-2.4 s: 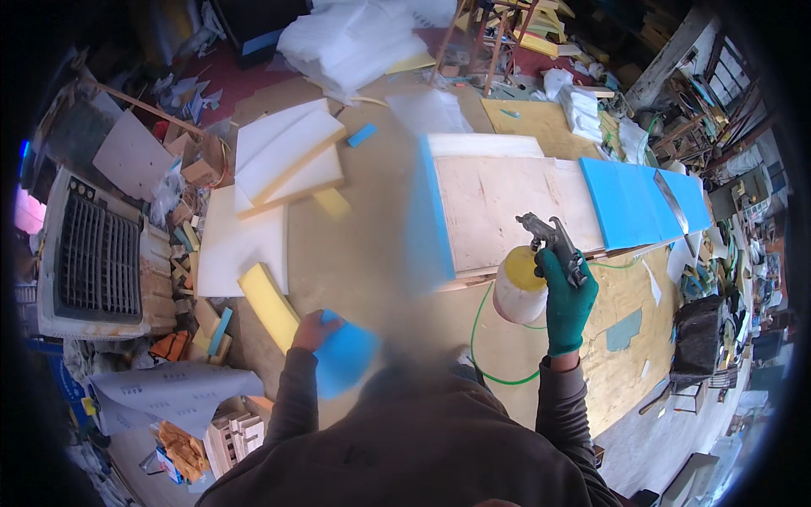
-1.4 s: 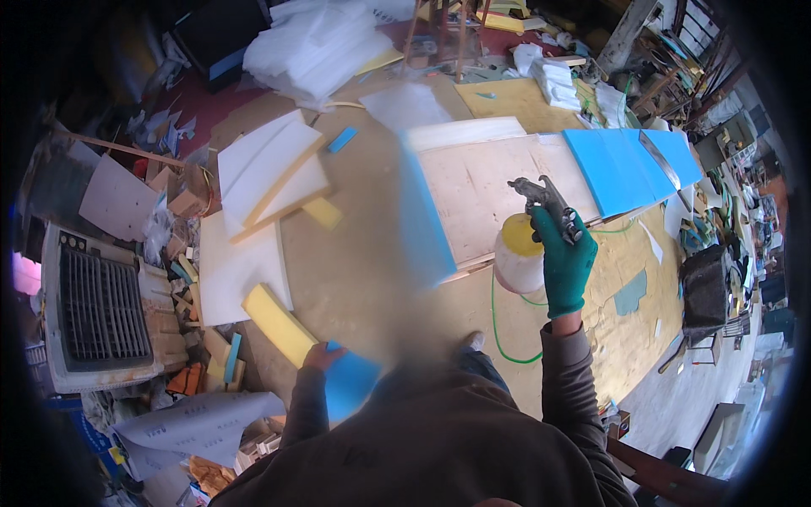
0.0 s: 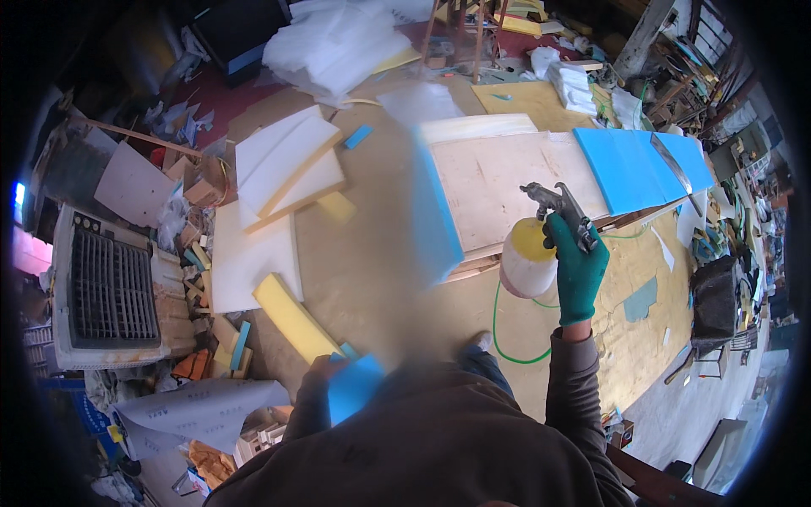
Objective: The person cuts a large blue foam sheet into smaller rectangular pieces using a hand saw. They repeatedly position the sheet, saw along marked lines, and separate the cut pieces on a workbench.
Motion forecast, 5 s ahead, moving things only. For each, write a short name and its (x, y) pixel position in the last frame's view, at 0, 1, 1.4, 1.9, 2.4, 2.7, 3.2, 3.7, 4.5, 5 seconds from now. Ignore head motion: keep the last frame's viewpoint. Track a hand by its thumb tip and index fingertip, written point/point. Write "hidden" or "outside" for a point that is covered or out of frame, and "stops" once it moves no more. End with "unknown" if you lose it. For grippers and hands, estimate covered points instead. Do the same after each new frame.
glue spray gun with canister: (542, 236) (541, 331) (577, 329) (626, 315) (633, 298) (629, 275) (612, 265) (581, 286) (604, 334) (643, 329)
long blue foam sheet: (354, 385) (360, 393) (366, 396) (368, 392) (366, 390) (365, 389) (361, 386) (358, 384) (360, 374) (385, 382)
left hand: (348, 362)/(339, 361) (358, 368)/(346, 363) (363, 372)/(350, 366) (369, 366)/(354, 363) (365, 365)/(351, 362) (364, 365)/(349, 365) (357, 364)/(344, 361) (358, 356)/(343, 353) (365, 342)/(350, 337) (389, 350)/(367, 344)
right hand: (555, 220)/(554, 213) (544, 330)/(549, 316) (582, 323)/(583, 312) (636, 305)/(634, 300) (644, 287)/(644, 281) (642, 260)/(639, 258) (629, 250)/(626, 245) (600, 279)/(599, 267) (619, 337)/(624, 314) (651, 329)/(651, 317)

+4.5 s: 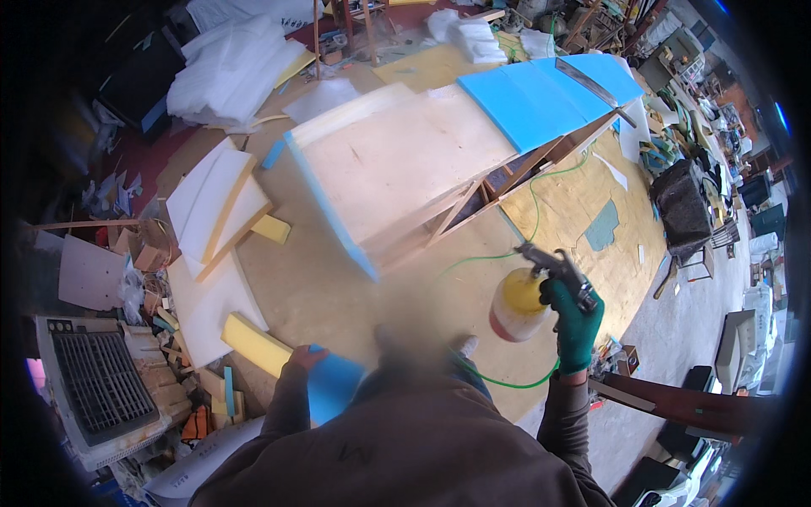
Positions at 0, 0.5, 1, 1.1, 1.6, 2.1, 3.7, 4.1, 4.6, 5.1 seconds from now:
glue spray gun with canister: (532, 288) (592, 267) (668, 262) (682, 254) (752, 145) (646, 80) (614, 63) stops
long blue foam sheet: (333, 384) (358, 385) (396, 352) (406, 339) (456, 291) (477, 291) (519, 247) (546, 202) (534, 177) (600, 132)
left hand: (326, 352)/(313, 352) (349, 354)/(329, 354) (388, 313)/(375, 314) (398, 301)/(386, 300) (451, 273)/(440, 266) (467, 303)/(455, 299) (514, 262)/(505, 257) (548, 218)/(532, 213) (526, 162)/(504, 131) (536, 220)/(527, 186)
right hand: (558, 284)/(558, 257) (601, 262)/(598, 249) (665, 259)/(668, 246) (679, 249)/(683, 240) (761, 159)/(764, 148) (651, 76)/(650, 72) (617, 72)/(614, 69) (643, 104)/(637, 93) (564, 213)/(540, 201) (628, 175)/(619, 162)

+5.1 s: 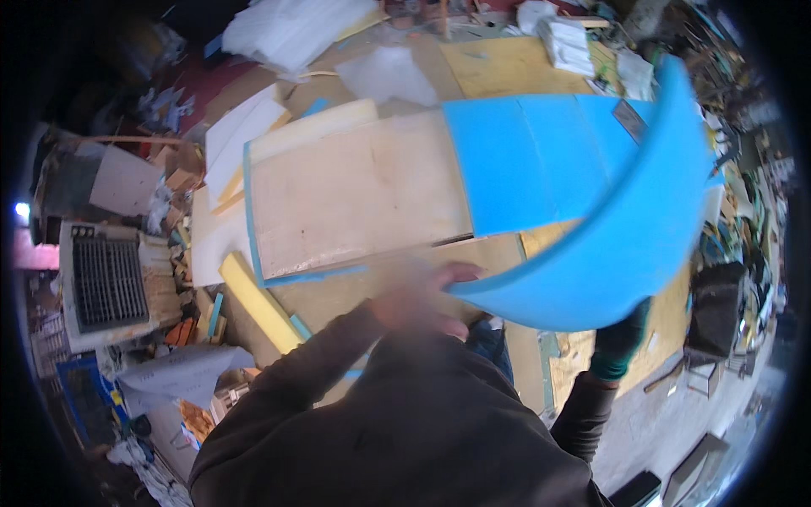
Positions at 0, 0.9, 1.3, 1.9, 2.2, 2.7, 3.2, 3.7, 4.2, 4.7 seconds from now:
long blue foam sheet: (621, 241) (563, 375) (537, 341) (494, 353) (429, 280) (423, 216) (427, 213) (429, 215) (427, 210) (431, 216)
left hand: (459, 323)/(475, 276) (449, 321)/(459, 301) (541, 315)/(561, 281) (501, 367)/(524, 330) (408, 215)/(415, 195) (407, 114)/(406, 108) (408, 114)/(406, 109) (408, 117)/(406, 112) (372, 90)/(375, 88) (414, 119)/(413, 112)
right hand: (631, 310)/(632, 284) (657, 449)/(660, 449) (613, 432)/(608, 427) (490, 372)/(493, 348) (466, 355)/(468, 324) (464, 273)/(460, 263) (466, 263)/(462, 255) stops

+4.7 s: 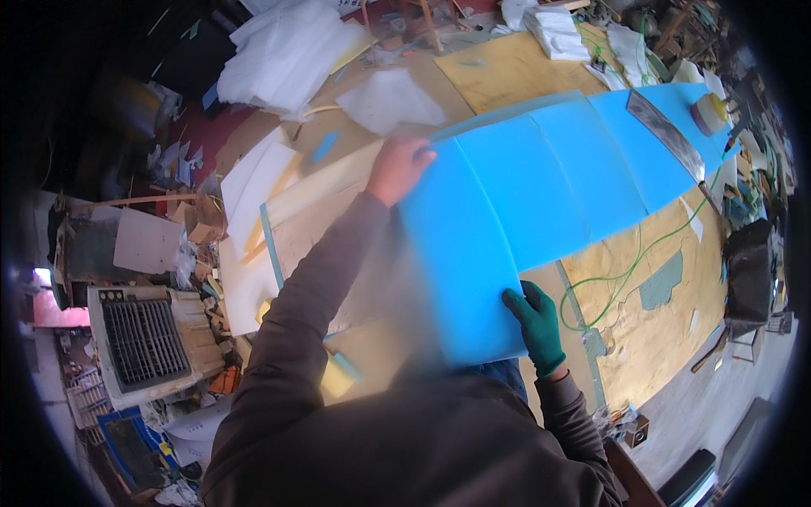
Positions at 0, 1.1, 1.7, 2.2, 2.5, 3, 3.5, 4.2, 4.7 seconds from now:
long blue foam sheet: (464, 253) (457, 268) (456, 267) (464, 276) (464, 279) (460, 259) (460, 245) (459, 244) (446, 248)
left hand: (429, 154)/(426, 145) (459, 165)/(452, 146) (459, 182)/(452, 149) (467, 200)/(456, 166) (474, 212)/(463, 177) (504, 244)/(485, 203) (507, 272)/(498, 227) (504, 239)/(490, 198) (537, 303)/(515, 269)
right hand: (508, 294)/(503, 289) (497, 300)/(495, 292) (492, 308)/(493, 300) (501, 305)/(495, 298) (502, 306)/(495, 303) (508, 304)/(502, 302) (515, 308)/(511, 304) (535, 308)/(531, 294) (694, 184)/(698, 158)

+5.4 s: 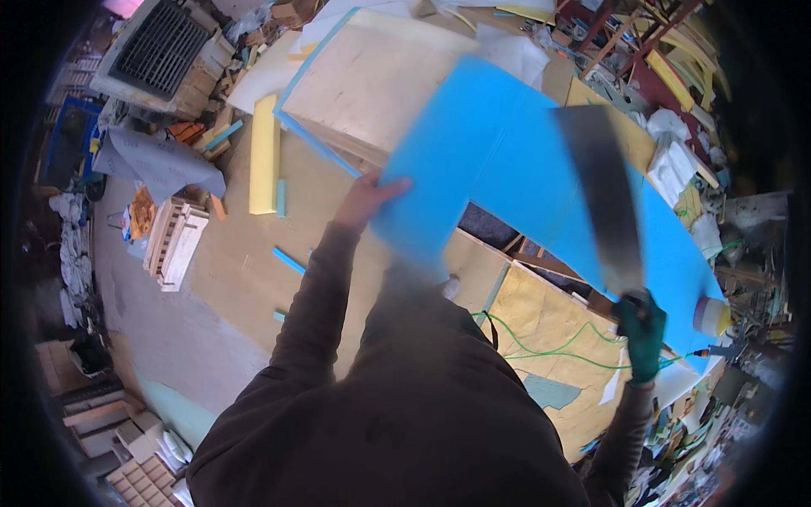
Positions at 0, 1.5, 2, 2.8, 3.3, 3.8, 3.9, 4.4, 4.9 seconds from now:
long blue foam sheet: (433, 177) (423, 220) (375, 220) (224, 179) (275, 56) (378, 75) (384, 76) (392, 79) (395, 83)
long broad-bladed knife: (606, 196) (434, 188) (540, 234) (627, 212) (475, 75) (436, 56) (435, 57) (432, 52) (433, 39)
left hand: (407, 183)/(409, 180) (410, 190)/(414, 186) (359, 195)/(364, 190) (192, 118)/(194, 108) outside (471, 68)/(475, 68) (475, 68)/(480, 68) (480, 73)/(483, 74) (482, 75)/(485, 72)
right hand: (625, 303)/(624, 296) (524, 248)/(522, 237) (568, 327)/(567, 322) (579, 300)/(579, 290) (455, 203)/(460, 197) (408, 177)/(418, 177) (405, 177)/(416, 177) (403, 174)/(416, 171) (416, 160)/(429, 154)

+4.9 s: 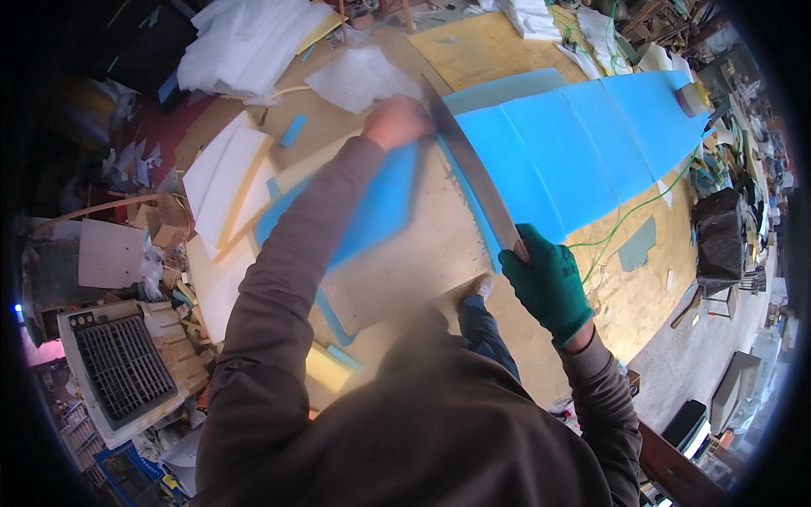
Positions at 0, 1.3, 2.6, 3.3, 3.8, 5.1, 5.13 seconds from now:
long blue foam sheet: (370, 205) (374, 197) (330, 237) (302, 415) (408, 336) (420, 250) (420, 248)
long broad-bladed knife: (470, 165) (467, 151) (577, 277) (612, 144) (617, 152) stops
thin blue foam strip: (466, 194) (471, 196) (441, 215) (327, 371) hidden hidden hidden
left hand: (429, 126)/(420, 120) (427, 116)/(415, 106) (377, 155)/(368, 153) (244, 432)/(250, 435) (276, 299)/(290, 277) (363, 116)/(363, 111) (367, 115)/(366, 111)
right hand: (510, 257)/(511, 242) (503, 232)/(511, 233) (595, 368)/(593, 365) (616, 216)/(631, 189) (435, 387)/(415, 349) (486, 303)/(473, 286) (485, 299)/(474, 281)

